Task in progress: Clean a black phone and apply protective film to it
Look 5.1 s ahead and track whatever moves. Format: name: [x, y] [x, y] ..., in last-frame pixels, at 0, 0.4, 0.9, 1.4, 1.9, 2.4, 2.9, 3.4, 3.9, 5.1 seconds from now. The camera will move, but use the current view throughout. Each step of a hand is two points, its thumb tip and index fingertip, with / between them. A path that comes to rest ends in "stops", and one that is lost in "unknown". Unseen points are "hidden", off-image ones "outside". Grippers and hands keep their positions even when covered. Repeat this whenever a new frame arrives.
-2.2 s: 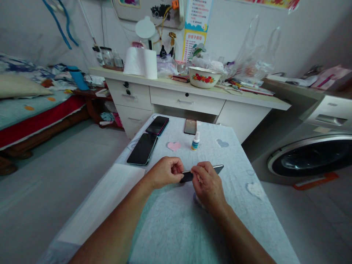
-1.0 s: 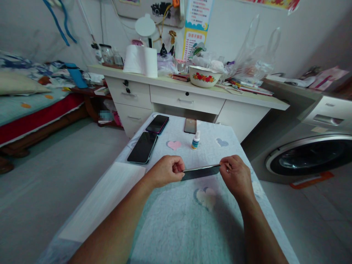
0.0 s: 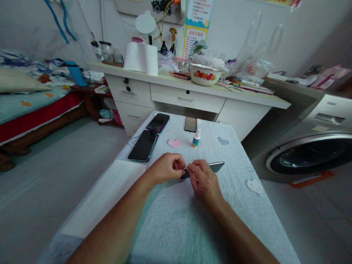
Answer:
black smartphone: [209, 167] [210, 168] [201, 171] [193, 172] [211, 168] [202, 171] stops
right hand: [193, 173]/[185, 169] [191, 175]/[182, 170] [213, 166]/[208, 164] [200, 170]/[194, 167] [189, 175]/[182, 170] [216, 166]/[211, 164] [226, 159]/[224, 160] [227, 161]/[224, 161] [225, 169]/[222, 169] [223, 168]/[221, 168]

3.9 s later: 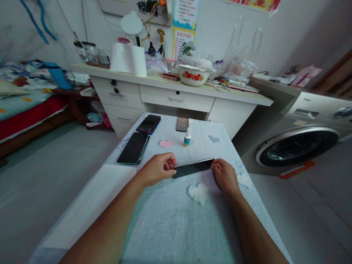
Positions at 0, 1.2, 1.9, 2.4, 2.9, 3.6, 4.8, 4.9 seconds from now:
right hand: [214, 165]/[211, 166] [212, 165]/[211, 165] [213, 162]/[211, 162] [213, 166]/[210, 167] [216, 159]/[214, 158] [212, 166]/[210, 166] [213, 162]/[207, 158] [211, 163]/[205, 159]

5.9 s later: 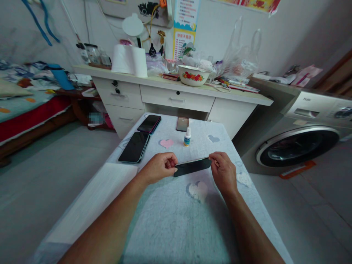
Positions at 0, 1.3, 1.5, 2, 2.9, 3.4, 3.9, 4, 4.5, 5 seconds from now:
black smartphone: [194, 166] [186, 166] [188, 166] [200, 164] [205, 163] [182, 167] [205, 162] [204, 163] [206, 163] [191, 166]
right hand: [214, 160]/[208, 157] [192, 163]/[186, 162] [194, 163]/[188, 161] [180, 167]/[172, 166] [184, 163]/[179, 163] [188, 163]/[181, 162] [184, 166]/[180, 164] [184, 167]/[178, 163] [186, 165]/[181, 162] [196, 161]/[193, 160]

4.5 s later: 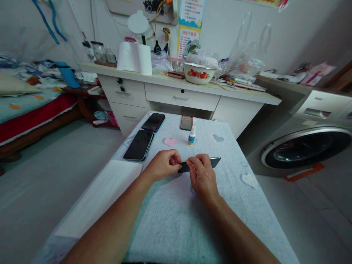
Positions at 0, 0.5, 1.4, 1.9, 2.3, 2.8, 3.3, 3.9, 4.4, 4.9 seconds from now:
black smartphone: [212, 162] [196, 165] [211, 162] [197, 165] [188, 166] [206, 164] [188, 167] [196, 164] stops
right hand: [191, 164]/[187, 161] [202, 160]/[199, 159] [191, 164]/[186, 162] [203, 160]/[199, 159] [194, 162]/[190, 161] [186, 167]/[178, 162] [195, 164]/[188, 162] [211, 159]/[206, 156] [217, 156]/[214, 156] [220, 158]/[219, 159]

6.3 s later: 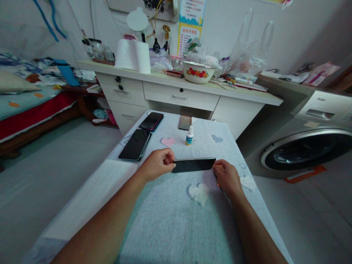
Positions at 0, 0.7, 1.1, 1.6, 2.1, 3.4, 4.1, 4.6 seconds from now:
black smartphone: [194, 165] [194, 165] [194, 165] [194, 165] [195, 165] [197, 162] [199, 160] [194, 161]
small orange cleaning tool: [218, 181] [219, 178] [219, 177] [217, 183] [219, 177] hidden [232, 171] [221, 167]
left hand: [175, 166]/[173, 163] [175, 166]/[173, 163] [175, 166]/[173, 163] [175, 166]/[173, 163] [176, 165]/[174, 163] [176, 162]/[178, 160] [179, 164]/[181, 164] [179, 166]/[181, 164]
right hand: [214, 166]/[213, 167] [217, 161]/[216, 161] [217, 160]/[217, 160] [214, 166]/[213, 167] [217, 161]/[216, 161] unknown

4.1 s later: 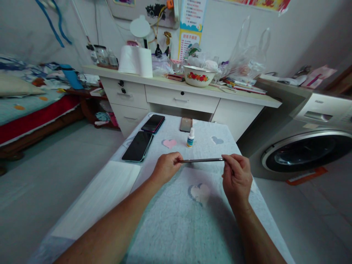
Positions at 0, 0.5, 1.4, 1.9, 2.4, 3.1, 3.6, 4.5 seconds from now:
black smartphone: [201, 161] [195, 162] [194, 160] stops
small orange cleaning tool: [232, 172] [222, 167] [216, 170] [214, 172] [212, 173] hidden hidden hidden
left hand: [181, 165]/[183, 165] [181, 167]/[182, 165] [189, 168]/[193, 165] [191, 169]/[195, 167] [188, 166]/[191, 162] stops
right hand: [227, 164]/[222, 156] [213, 168]/[205, 160] [212, 165]/[209, 157] [201, 174]/[195, 166] [208, 169]/[204, 162] [201, 176]/[194, 167] [204, 174]/[197, 165] [197, 176]/[189, 168]

